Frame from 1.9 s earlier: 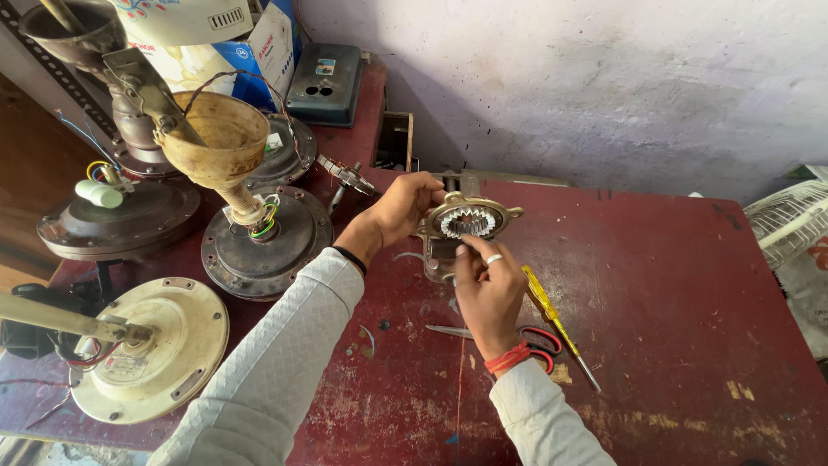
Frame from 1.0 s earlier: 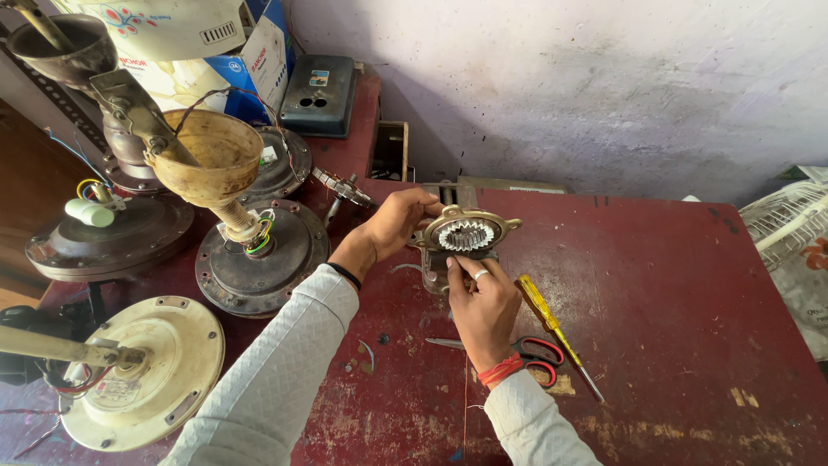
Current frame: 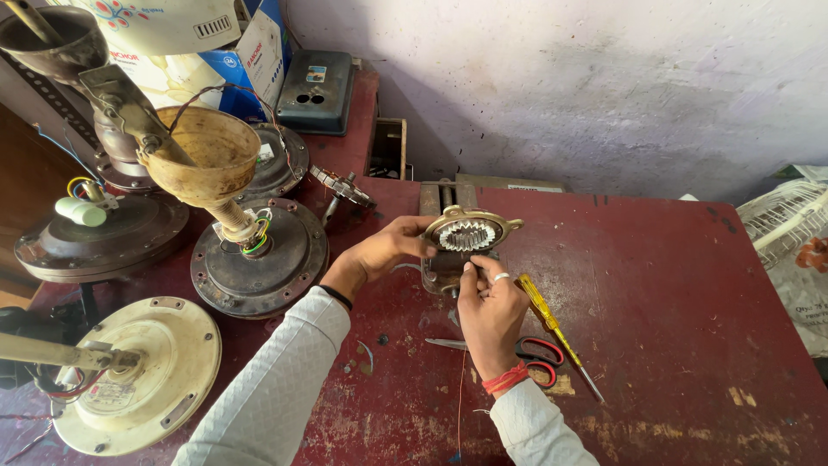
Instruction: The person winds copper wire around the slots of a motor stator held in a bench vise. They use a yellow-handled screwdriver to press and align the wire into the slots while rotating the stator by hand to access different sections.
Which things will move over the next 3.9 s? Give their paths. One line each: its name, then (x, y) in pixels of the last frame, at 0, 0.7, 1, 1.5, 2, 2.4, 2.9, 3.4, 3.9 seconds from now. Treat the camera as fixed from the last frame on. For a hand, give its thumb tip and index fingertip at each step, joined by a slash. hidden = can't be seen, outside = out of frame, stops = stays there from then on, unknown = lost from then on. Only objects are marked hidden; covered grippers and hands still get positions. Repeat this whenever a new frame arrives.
thin copper wire: (462, 381) (472, 394) (471, 396) (476, 396) (472, 395) (469, 396) (468, 398) (455, 418) (462, 413)
left hand: (432, 253)/(457, 230) (468, 246)/(460, 233) (457, 254)/(454, 229) (459, 255)/(459, 229) (464, 262)/(463, 226) (463, 256)/(462, 231) (461, 257)/(460, 229) (454, 257)/(457, 227) (452, 260)/(465, 235)
right hand: (469, 266)/(471, 261) (471, 270)/(475, 262) (475, 271)/(479, 264) (484, 282)/(485, 275) (495, 296)/(495, 291) (492, 303)/(494, 298) (474, 297)/(484, 285) (463, 249)/(470, 251) (469, 254)/(475, 255)

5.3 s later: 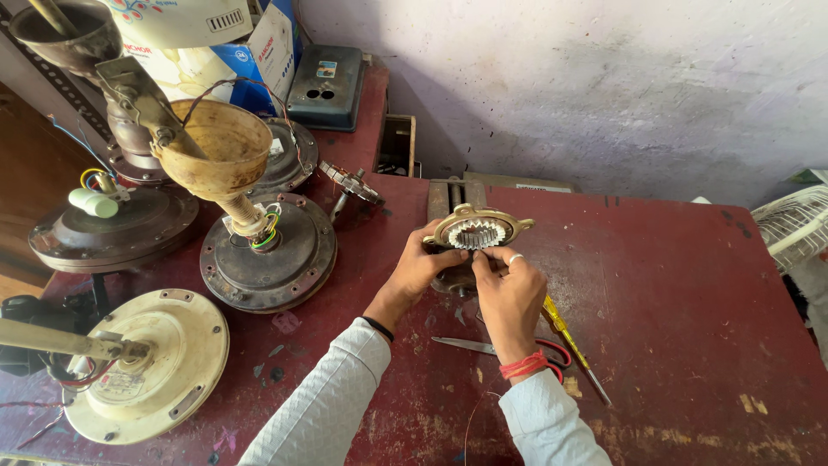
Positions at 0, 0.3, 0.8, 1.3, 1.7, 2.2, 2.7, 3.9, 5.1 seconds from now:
yellow-handled screwdriver: (563, 330) (563, 330) (562, 334) (558, 348) (506, 331) (494, 340) (505, 332) (524, 371) (542, 337)
right hand: (479, 254)/(484, 252) (487, 276)/(493, 265) (569, 360)/(576, 356) (520, 307)/(526, 303) (483, 294)/(492, 293) (478, 299)/(486, 307) (483, 286)/(493, 295) (506, 310)/(514, 321) (477, 257)/(482, 255)

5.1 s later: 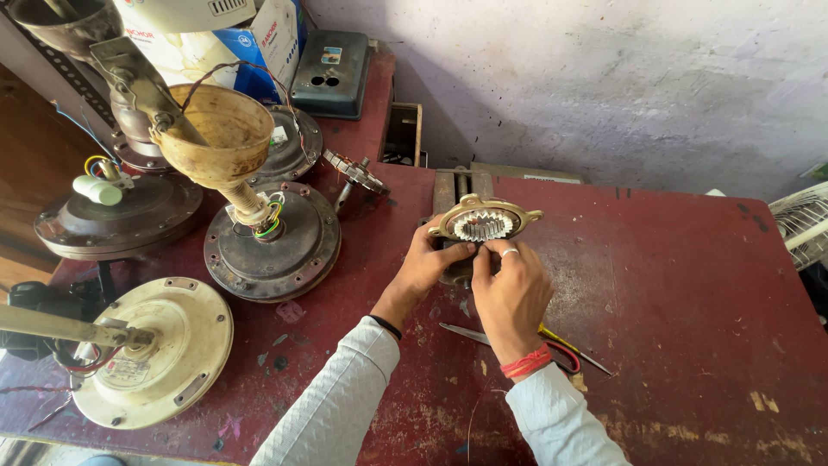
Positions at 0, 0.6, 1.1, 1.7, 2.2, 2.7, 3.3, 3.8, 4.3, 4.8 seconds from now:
round metal motor stator with white slots: (483, 223) (484, 224) (484, 225) (486, 229) (481, 216) (485, 213) (491, 208) (488, 212) (489, 214) (480, 218)
thin copper wire: (474, 409) (472, 415) (475, 421) (477, 416) (482, 262) (487, 256) (496, 249) (495, 251) (497, 253) (484, 259)
left hand: (472, 247)/(472, 218) (473, 243)/(474, 218) (477, 246)/(476, 219) (479, 253)/(482, 228) (476, 235)/(466, 215) (480, 236)/(465, 212) (479, 232)/(446, 221) (476, 234)/(445, 227) (476, 237)/(442, 214) (470, 245)/(471, 219)
right hand: (483, 250)/(487, 249) (484, 262)/(486, 263) (496, 262)/(497, 267) (483, 262)/(492, 250) (507, 188)/(503, 197) (483, 221)/(480, 221) (483, 213)/(481, 220) (470, 215)/(480, 221) (473, 213)/(471, 221) (511, 187)/(511, 181)

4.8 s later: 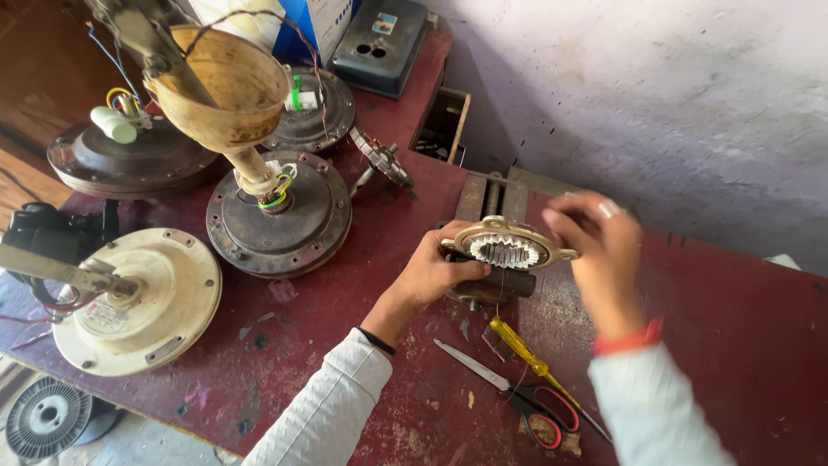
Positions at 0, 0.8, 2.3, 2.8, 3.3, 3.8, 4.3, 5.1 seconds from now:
thin copper wire: (499, 295) (509, 295) (456, 437) (466, 441) (452, 432) (453, 442) (449, 427) (469, 445)
left hand: (488, 273)/(496, 243) (493, 280)/(491, 249) (462, 321)/(492, 312) (440, 293)/(457, 267) (473, 208)/(493, 227) (483, 215)/(492, 239) (482, 222)/(496, 242) (481, 228)/(503, 245)
right hand: (549, 218)/(552, 211) (508, 305)/(509, 305) (484, 353)/(481, 349) (510, 270)/(517, 274) (502, 267)/(511, 261) (505, 263)/(513, 257) (507, 262)/(517, 267) (492, 299)/(504, 296)

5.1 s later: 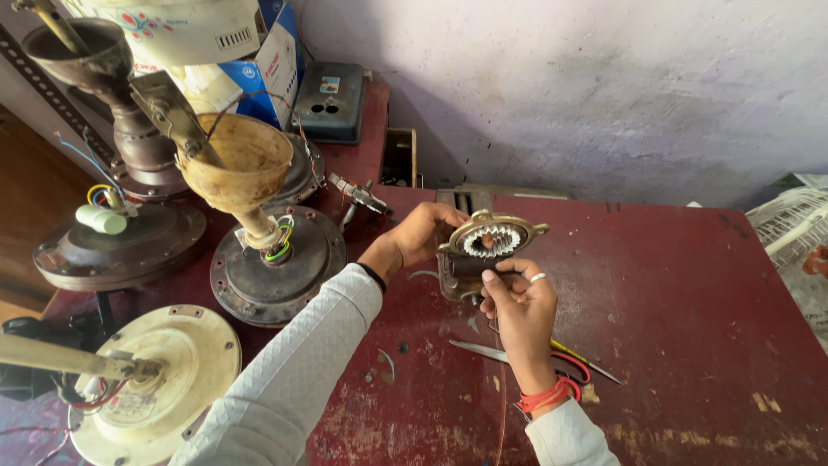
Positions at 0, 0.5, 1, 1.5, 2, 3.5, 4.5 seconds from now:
thin copper wire: (503, 401) (494, 409) (495, 413) (493, 410) (500, 411) (498, 276) (504, 403)
left hand: (459, 220)/(481, 229) (448, 205)/(482, 230) (450, 201)/(479, 225) (445, 204)/(474, 217) (459, 261)/(473, 235) (483, 262)/(478, 234) (470, 254)/(478, 235)
right hand: (486, 274)/(494, 269) (481, 264)/(486, 255) (478, 265)/(482, 256) (479, 265)/(483, 258) (489, 270)/(496, 262) (498, 281)/(499, 280) (493, 265)/(499, 258)

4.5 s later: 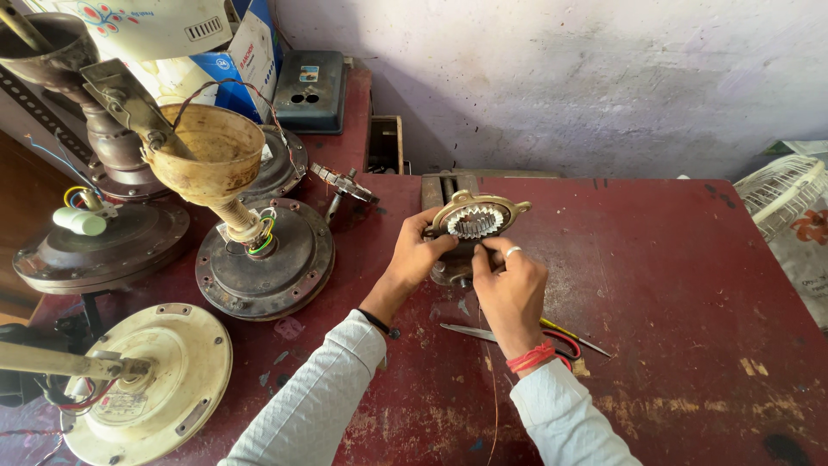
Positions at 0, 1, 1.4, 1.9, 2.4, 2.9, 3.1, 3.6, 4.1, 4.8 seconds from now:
thin copper wire: (493, 382) (496, 379) (501, 376) (521, 384) (481, 262) (475, 259) (476, 255) (522, 368) (503, 336) (480, 296)
left hand: (455, 239)/(463, 219) (456, 238)/(456, 219) (469, 239)/(460, 219) (467, 242)/(457, 218) (465, 247)/(464, 223) (431, 230)/(465, 196) (443, 209)/(458, 206) (473, 222)/(484, 220) (434, 225)/(461, 198) (462, 238)/(455, 210)
right hand: (478, 247)/(483, 241) (470, 250)/(474, 241) (481, 252)/(483, 239) (493, 261)/(494, 253) (485, 280)/(484, 272) (476, 287)/(481, 277) (477, 278)/(488, 265) (475, 254)/(482, 241) (477, 241)/(486, 235) (476, 248)/(479, 200)

